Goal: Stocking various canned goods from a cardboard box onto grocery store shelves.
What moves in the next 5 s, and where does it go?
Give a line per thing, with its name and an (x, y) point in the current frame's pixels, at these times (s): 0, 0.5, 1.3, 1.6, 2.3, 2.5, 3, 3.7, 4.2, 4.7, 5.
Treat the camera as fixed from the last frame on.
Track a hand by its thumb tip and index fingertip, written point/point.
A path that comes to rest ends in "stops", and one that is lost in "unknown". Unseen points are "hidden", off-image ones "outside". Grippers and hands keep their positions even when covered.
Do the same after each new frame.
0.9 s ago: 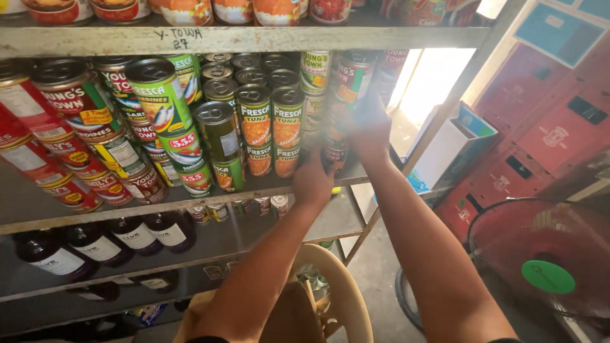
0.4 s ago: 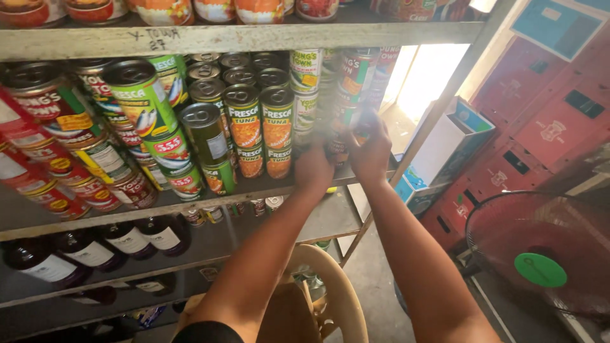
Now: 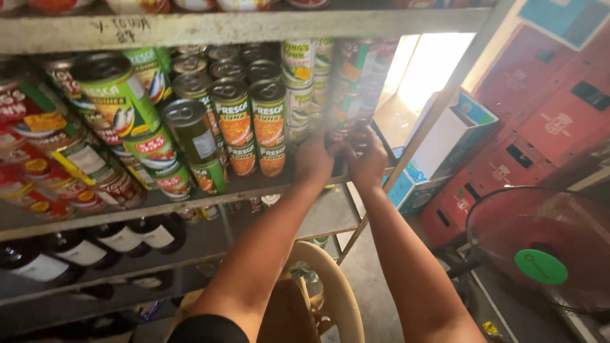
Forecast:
stack of red Young's Town sardine cans: (349, 95) (342, 137) stops
green and yellow Young's Town can: hidden hidden hidden hidden hidden hidden hidden (219, 240) (303, 162) (319, 156) (316, 159)
green and yellow Young's Town can: (205, 213) (205, 213) (205, 213) (212, 215) (226, 218) (229, 216) (234, 218) (253, 252) (344, 201) (342, 120) (327, 119)
left hand: (343, 142)/(325, 130) (337, 143)/(323, 130) (211, 236)/(199, 212) (212, 220)/(206, 220) (219, 233)/(219, 232) (218, 215)/(214, 220) (204, 204)/(196, 200) (223, 251)/(214, 228) (321, 173)/(297, 139) (332, 155)/(311, 126) (323, 165)/(305, 132)
right hand: (343, 142)/(363, 124) (342, 154)/(357, 135) (272, 262)/(275, 251) (254, 268)/(257, 256) (224, 248)/(244, 220) (227, 236)/(247, 217) (221, 234)/(230, 214) (257, 260)/(261, 253) (346, 215)/(372, 187) (326, 143)/(361, 105) (314, 140)/(356, 102)

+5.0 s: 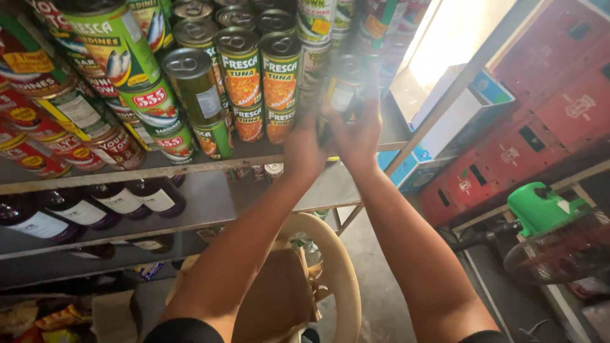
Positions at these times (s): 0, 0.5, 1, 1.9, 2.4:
green and yellow Young's Town can: (343, 86) (336, 85) (336, 99) stops
left hand: (332, 137)/(316, 100) (320, 133)/(313, 111) (281, 205)/(285, 195) (237, 191)/(230, 183) (252, 239)/(235, 222)
right hand: (325, 109)/(376, 69) (321, 108)/(349, 91) (319, 159)/(355, 140) (249, 231)/(257, 218) (247, 249)/(251, 215)

